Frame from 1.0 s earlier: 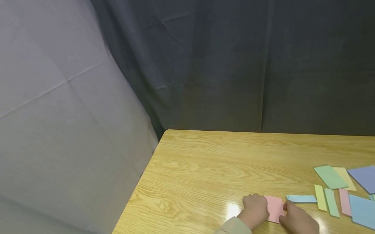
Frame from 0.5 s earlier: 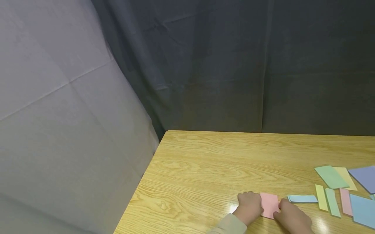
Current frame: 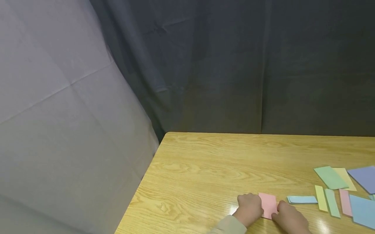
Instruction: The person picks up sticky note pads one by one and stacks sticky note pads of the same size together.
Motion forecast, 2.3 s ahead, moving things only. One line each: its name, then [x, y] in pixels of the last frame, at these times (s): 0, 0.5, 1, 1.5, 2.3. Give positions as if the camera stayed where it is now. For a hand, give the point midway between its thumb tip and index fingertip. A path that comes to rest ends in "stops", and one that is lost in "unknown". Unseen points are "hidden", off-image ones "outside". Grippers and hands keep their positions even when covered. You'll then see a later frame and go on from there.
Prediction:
pink rectangular sticky note pad: [268, 206] [260, 202] [251, 197] [244, 193] [238, 191]
left hand: [261, 207] [255, 204] [246, 199] [239, 194] [234, 192]
right hand: [278, 213] [271, 207] [262, 201] [256, 197] [260, 193]

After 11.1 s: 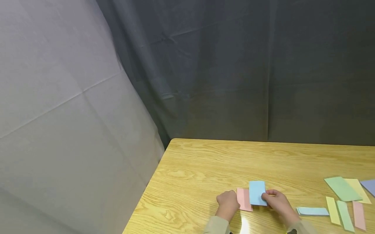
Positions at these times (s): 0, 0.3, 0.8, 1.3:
blue rectangular sticky note pad: [257, 193] [253, 194] [245, 196] [245, 197]
right hand: [267, 193] [263, 195] [254, 197] [254, 199]

